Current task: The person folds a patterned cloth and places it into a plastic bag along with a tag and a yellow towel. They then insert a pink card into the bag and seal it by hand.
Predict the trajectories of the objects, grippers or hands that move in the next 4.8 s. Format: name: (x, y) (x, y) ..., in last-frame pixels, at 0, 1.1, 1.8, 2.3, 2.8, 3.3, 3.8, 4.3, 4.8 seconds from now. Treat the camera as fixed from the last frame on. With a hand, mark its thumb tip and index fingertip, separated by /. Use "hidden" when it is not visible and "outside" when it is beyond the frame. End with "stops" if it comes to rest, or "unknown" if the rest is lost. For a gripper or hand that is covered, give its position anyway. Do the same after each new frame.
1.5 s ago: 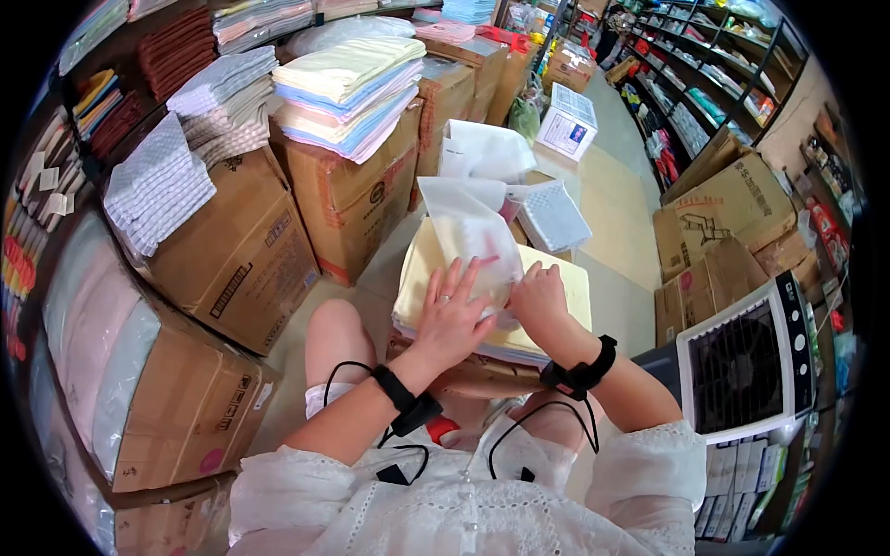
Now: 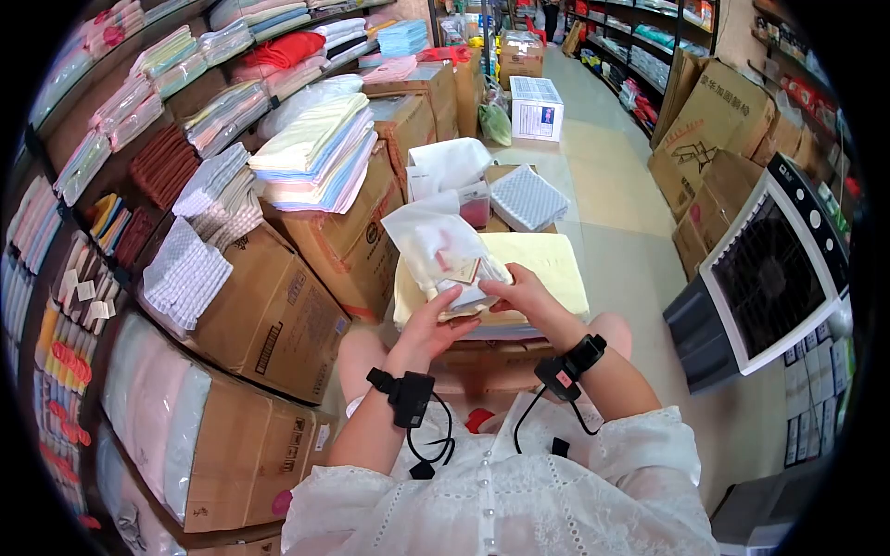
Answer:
frosted plastic bag with folded towels and tag: (445, 256) (434, 222) (445, 242) (464, 258) (457, 253) (458, 252) (467, 249) (469, 251) (465, 242)
left hand: (458, 285)/(460, 282) (428, 300)/(442, 274) (443, 295)/(444, 279) (461, 290)/(441, 271) (473, 316)/(478, 294) (430, 291)/(426, 277) (460, 284)/(461, 279) (459, 295)/(454, 296) (483, 289)/(479, 284)
right hand: (483, 279)/(491, 275) (485, 257)/(492, 250) (503, 264)/(505, 261) (505, 296)/(508, 293) (500, 291)/(500, 289) (500, 298)/(504, 295) (460, 309)/(468, 279) (477, 306)/(474, 285) (508, 278)/(511, 260)

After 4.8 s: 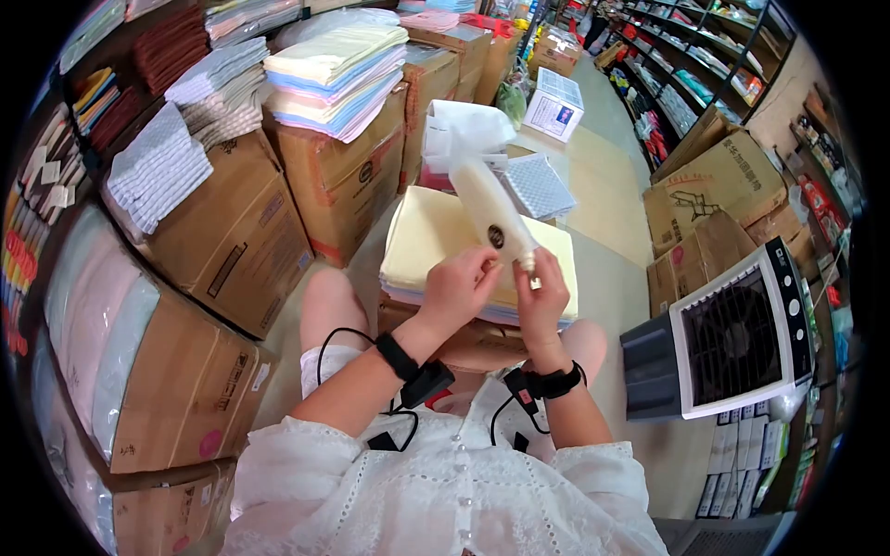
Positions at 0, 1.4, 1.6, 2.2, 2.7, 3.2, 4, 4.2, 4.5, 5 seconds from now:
frosted plastic bag with folded towels and tag: (491, 210) (469, 228) (472, 228) (479, 216) (472, 212) (470, 219) (472, 214) (473, 215) (477, 217) (469, 213)
left hand: (498, 264)/(494, 258) (486, 295)/(486, 292) (486, 293)/(486, 283) (467, 269)/(471, 246) (473, 261)/(472, 250) (432, 270)/(431, 264) (449, 262)/(438, 260) (439, 267)/(426, 269) (453, 263)/(445, 267) (464, 276)/(455, 280)
right hand: (522, 260)/(531, 244) (508, 265)/(516, 263) (526, 268)/(531, 265) (502, 265)/(508, 261) (496, 269)/(497, 262) (506, 274)/(508, 267) (482, 288)/(472, 261) (479, 286)/(466, 262) (481, 279)/(481, 254) (486, 270)/(486, 251)

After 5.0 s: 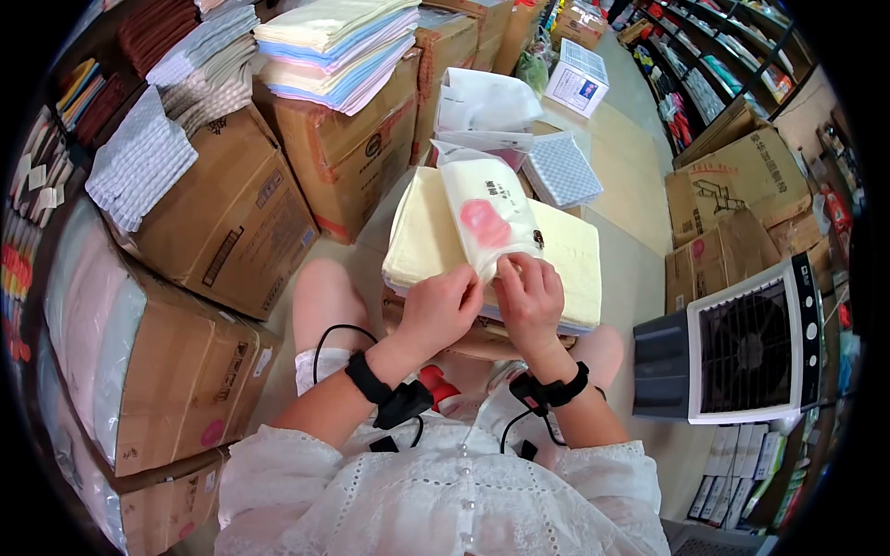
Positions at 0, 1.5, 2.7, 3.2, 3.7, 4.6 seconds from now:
frosted plastic bag with folded towels and tag: (489, 207) (487, 200) (469, 200) (474, 201) (487, 209) (517, 227)
left hand: (479, 282)/(470, 285) (505, 256)/(511, 249) (499, 293)/(505, 271) (499, 280)/(503, 257) (491, 273)/(489, 251) (453, 199)/(450, 201)
right hand: (506, 275)/(507, 254) (513, 287)/(519, 259) (519, 267)/(524, 246) (525, 259)/(530, 250) (519, 286)/(527, 289) (580, 228)/(584, 225)

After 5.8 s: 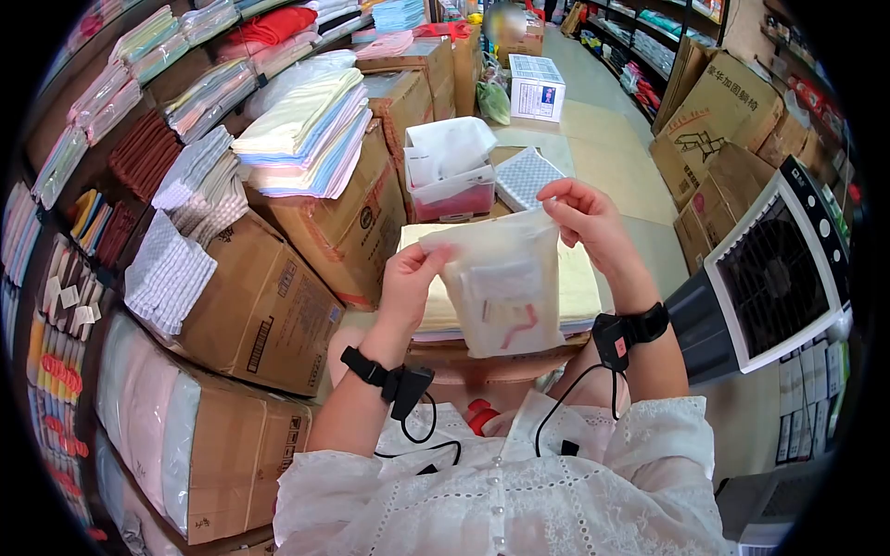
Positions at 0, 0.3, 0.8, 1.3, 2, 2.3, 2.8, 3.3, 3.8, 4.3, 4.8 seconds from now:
frosted plastic bag with folded towels and tag: (503, 284) (484, 275) (500, 288) (478, 263) (478, 279) (481, 290) (481, 294) (475, 286) (476, 297) (475, 328) (473, 324)
left hand: (449, 248)/(456, 236) (423, 219)/(437, 217) (475, 273)/(487, 263) (465, 244)/(469, 240) (453, 230)/(468, 236) (452, 237)/(460, 241) (434, 234)/(449, 238) (428, 228)/(439, 234) (458, 247)/(467, 244) (437, 246)/(453, 253) (423, 246)/(444, 261)
right hand: (549, 200)/(541, 197) (561, 190)/(546, 178) (537, 205)/(524, 214) (500, 246)/(493, 250) (494, 265)/(491, 266) (499, 263)/(495, 264) (530, 234)/(520, 244) (527, 229)/(516, 236) (511, 230)/(501, 234) (515, 241)/(504, 259) (539, 228)/(515, 258)

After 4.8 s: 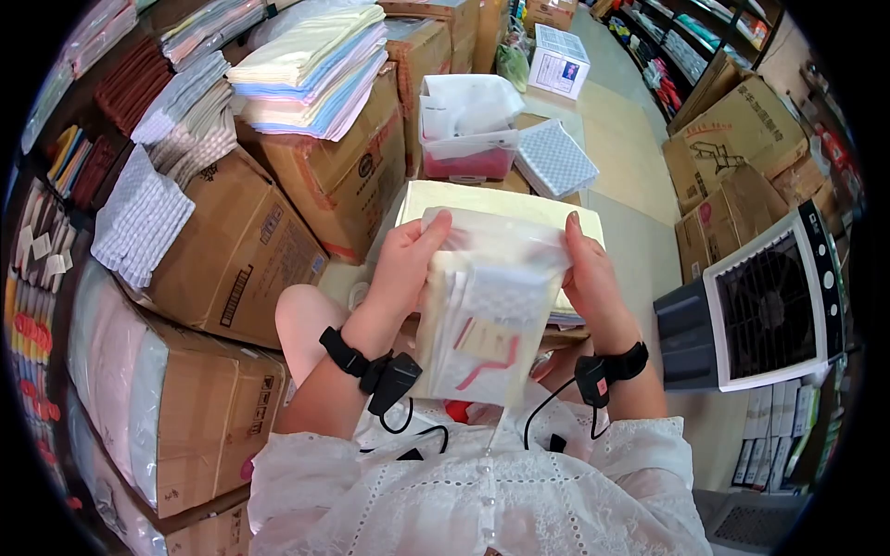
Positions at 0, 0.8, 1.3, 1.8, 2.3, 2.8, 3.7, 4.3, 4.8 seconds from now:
frosted plastic bag with folded towels and tag: (487, 309) (487, 300) (471, 329) (477, 332) (490, 294) (473, 255) (480, 235) (474, 241) (471, 247)
left hand: (444, 211)/(463, 231) (455, 240)/(469, 241) (439, 248)/(454, 263) (424, 248)/(447, 259) (447, 287)/(455, 268) (392, 245)/(395, 231) (456, 172)/(462, 138) (456, 298)/(449, 318) (464, 329)/(466, 339)
right hand: (574, 212)/(542, 240) (539, 244)/(517, 257) (537, 263)/(518, 277) (538, 263)/(524, 272) (562, 239)/(542, 243) (579, 242)/(561, 238) (509, 311)/(498, 307) (497, 302)/(485, 314) (482, 316)/(473, 323)

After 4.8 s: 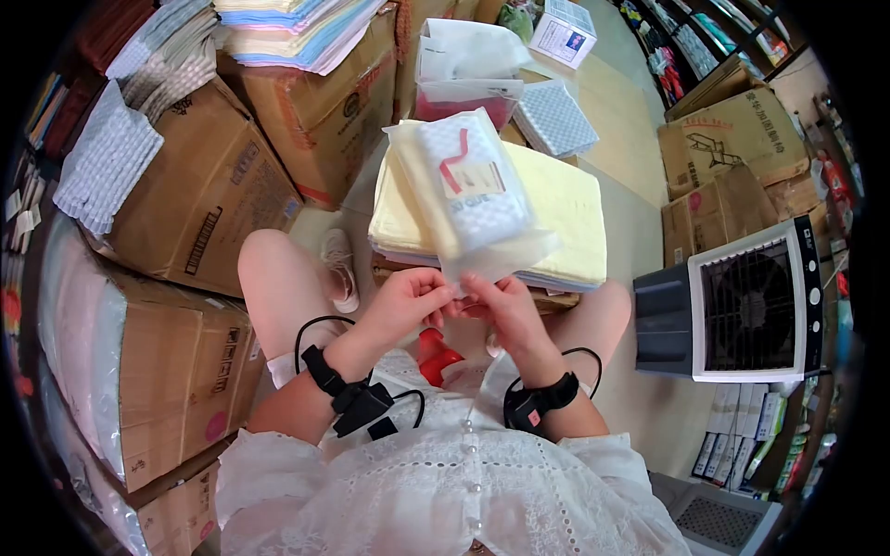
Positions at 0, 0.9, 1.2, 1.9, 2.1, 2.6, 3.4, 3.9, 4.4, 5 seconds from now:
frosted plastic bag with folded towels and tag: (466, 195) (464, 197) (466, 199) (455, 201) (455, 222) (480, 222) (469, 225) (479, 212) stops
left hand: (451, 285)/(452, 296) (433, 282)/(434, 291) (440, 255)/(447, 264) (440, 258)/(450, 250) (436, 280)/(443, 262) (413, 258)/(426, 262) (384, 206)/(397, 224) (401, 197)/(415, 222) (438, 269)/(445, 298) (407, 209)/(418, 233)
right hand: (472, 272)/(460, 279) (492, 258)/(488, 261) (497, 253)/(482, 263) (490, 288)/(475, 298) (513, 253)/(489, 267) (561, 222)/(560, 201) (521, 129)/(532, 141) (571, 153)/(568, 182) (569, 191)/(575, 213) (487, 203)/(491, 169)

